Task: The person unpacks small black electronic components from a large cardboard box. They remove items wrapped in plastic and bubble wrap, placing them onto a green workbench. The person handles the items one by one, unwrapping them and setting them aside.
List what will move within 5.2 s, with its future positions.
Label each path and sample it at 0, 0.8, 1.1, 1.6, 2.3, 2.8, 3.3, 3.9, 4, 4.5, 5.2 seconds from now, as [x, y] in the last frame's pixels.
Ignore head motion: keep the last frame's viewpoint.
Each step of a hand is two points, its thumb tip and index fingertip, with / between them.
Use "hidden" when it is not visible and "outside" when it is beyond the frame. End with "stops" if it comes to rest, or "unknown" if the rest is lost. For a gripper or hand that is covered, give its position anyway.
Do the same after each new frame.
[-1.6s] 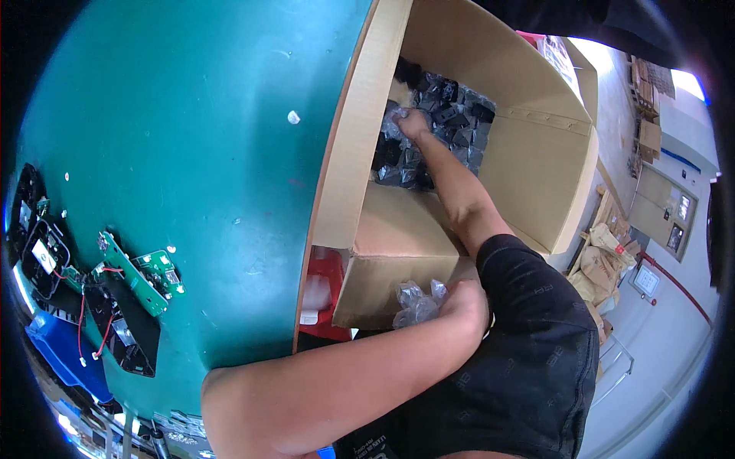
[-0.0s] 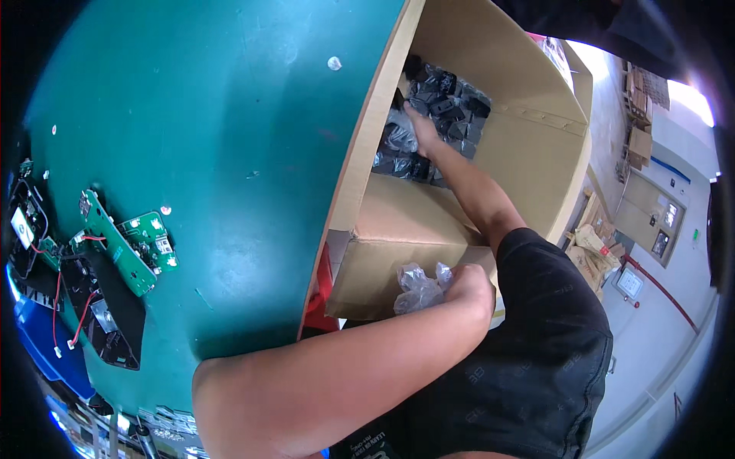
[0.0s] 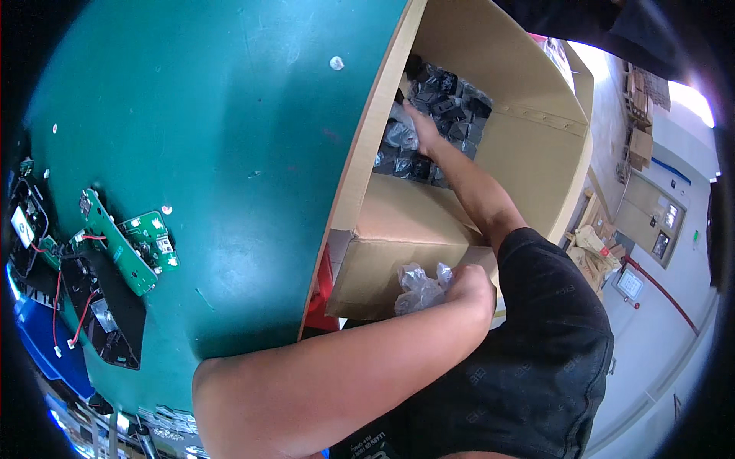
bunch of clear plastic bags: [400, 131] [397, 143] [404, 162] [395, 162] [419, 173] [425, 179] [410, 172] [403, 168] [403, 162] [407, 161] [424, 146]
right hand: [406, 110]/[401, 116] [399, 130]/[394, 127] [405, 159]/[403, 156] [391, 159]/[399, 159] [424, 174]/[429, 167] [418, 173]/[417, 173] [413, 170]/[417, 168] [406, 163]/[409, 161] [405, 156]/[405, 156] [408, 151]/[420, 151] [426, 136]/[432, 131]

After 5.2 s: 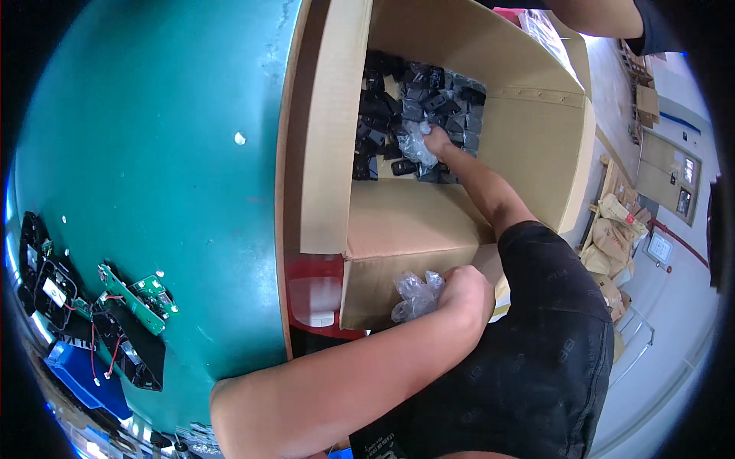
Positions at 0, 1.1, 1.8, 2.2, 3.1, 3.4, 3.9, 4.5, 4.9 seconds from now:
bunch of clear plastic bags: [416, 143] [399, 129] [395, 112] [387, 115] [404, 95] [410, 91] [434, 92] [429, 109] [419, 109]
left hand: [462, 306]/[459, 306] [458, 301]/[455, 303] [459, 303]/[454, 305] [456, 302]/[452, 303] [446, 307]/[447, 301] [450, 305]/[447, 307] [448, 296]/[445, 296] stops
right hand: [415, 134]/[421, 127] [403, 117]/[411, 114] [403, 95]/[409, 97] [397, 104]/[401, 99] [408, 86]/[407, 84] [429, 81]/[430, 78] [430, 84]/[437, 85] [437, 97]/[444, 95] [425, 99]/[434, 96]

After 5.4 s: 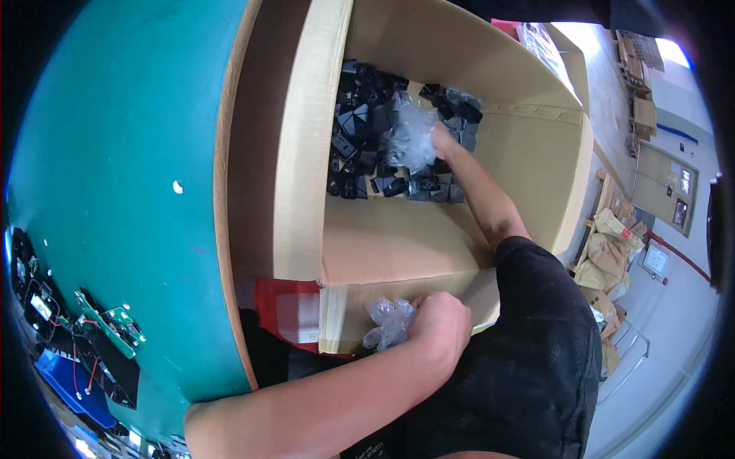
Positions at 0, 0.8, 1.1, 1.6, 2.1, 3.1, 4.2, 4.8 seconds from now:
crumpled clear plastic wrappers: [389, 322] [393, 321] [392, 324] [394, 325] [399, 317] [396, 317] [409, 313] [415, 308]
bunch of clear plastic bags: [410, 138] [420, 133] [430, 146] [427, 147] [433, 138] [424, 182] [425, 162] [425, 187]
left hand: [435, 333]/[434, 332] [437, 336]/[439, 330] [435, 335]/[435, 333] [437, 336]/[437, 334] [441, 338]/[441, 332] [439, 334]/[439, 330] [440, 337]/[448, 327] [438, 332]/[445, 323]
right hand: [423, 127]/[416, 122] [432, 124]/[434, 116] [434, 129]/[438, 125] [427, 129]/[432, 126] [443, 132]/[441, 134] [432, 164]/[436, 163] [430, 139]/[430, 138] [420, 180]/[416, 183]

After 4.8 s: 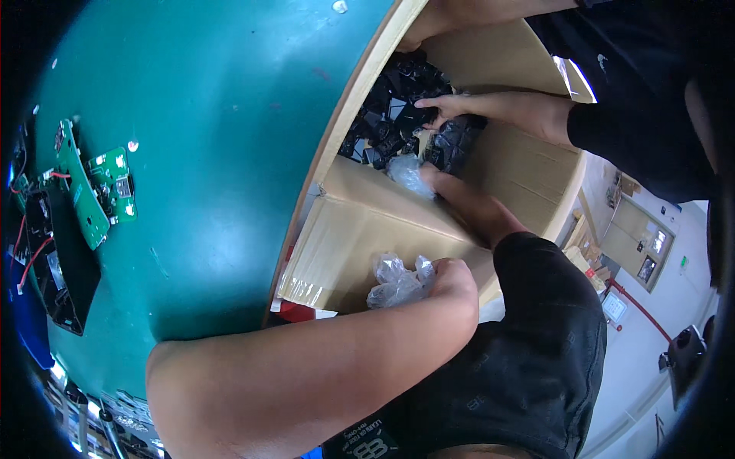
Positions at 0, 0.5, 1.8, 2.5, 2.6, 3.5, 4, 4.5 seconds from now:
crumpled clear plastic wrappers: [399, 281] [404, 284] [400, 289] [404, 290] [401, 287] [398, 295] [392, 297] [391, 300]
bunch of clear plastic bags: [409, 176] [442, 182] [426, 169] [424, 162] [426, 164] [448, 140] [446, 116] [446, 120]
right hand: [405, 167]/[400, 170] [435, 168]/[429, 168] [432, 159]/[427, 159] [426, 144]/[424, 143] [436, 145]/[432, 143] [461, 125]/[460, 123] [459, 102]/[455, 100] [463, 106]/[467, 107]

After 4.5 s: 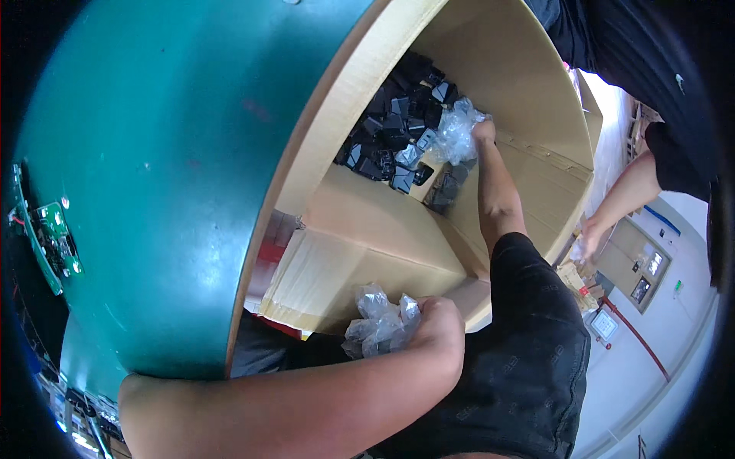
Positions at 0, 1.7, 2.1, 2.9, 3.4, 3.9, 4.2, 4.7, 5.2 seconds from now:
bunch of clear plastic bags: [456, 132] [456, 133] [458, 122] [451, 135] [421, 181] [462, 176] [465, 165] [453, 179] [456, 176]
left hand: [406, 336]/[407, 329] [399, 335]/[403, 325] [397, 337]/[404, 326] [394, 342]/[403, 330] [390, 345]/[401, 334] [388, 345]/[400, 333] [392, 348]/[405, 334] [392, 351]/[404, 339] [399, 344]/[399, 336]
right hand: [474, 120]/[478, 121] [458, 105]/[464, 87] [473, 92]/[484, 95] [468, 114]/[462, 105] [423, 162]/[418, 162] [471, 149]/[475, 139] [479, 143]/[483, 138] [458, 154]/[459, 149] [464, 145]/[467, 144]

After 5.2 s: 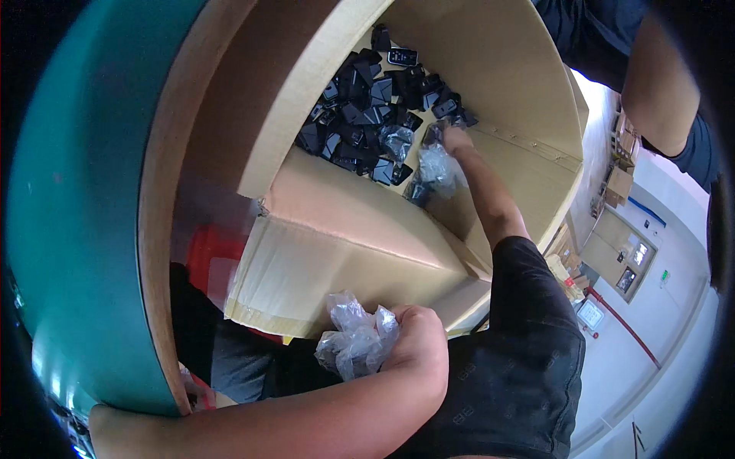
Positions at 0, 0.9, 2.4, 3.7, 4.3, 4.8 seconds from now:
crumpled clear plastic wrappers: [357, 337] [355, 344] [354, 346] [350, 346] [350, 351] [354, 311]
bunch of clear plastic bags: [438, 168] [440, 160] [468, 130] [448, 151] [438, 149] [450, 151]
left hand: [382, 348]/[382, 339] [371, 353]/[388, 337] [372, 357]/[381, 344] [370, 352]/[383, 339] [375, 362]/[388, 345] [407, 340]/[404, 334]
right hand: [446, 136]/[448, 134] [457, 132]/[458, 126] [485, 120]/[479, 114] [466, 128]/[462, 123] [449, 126]/[443, 120] [468, 125]/[466, 127]

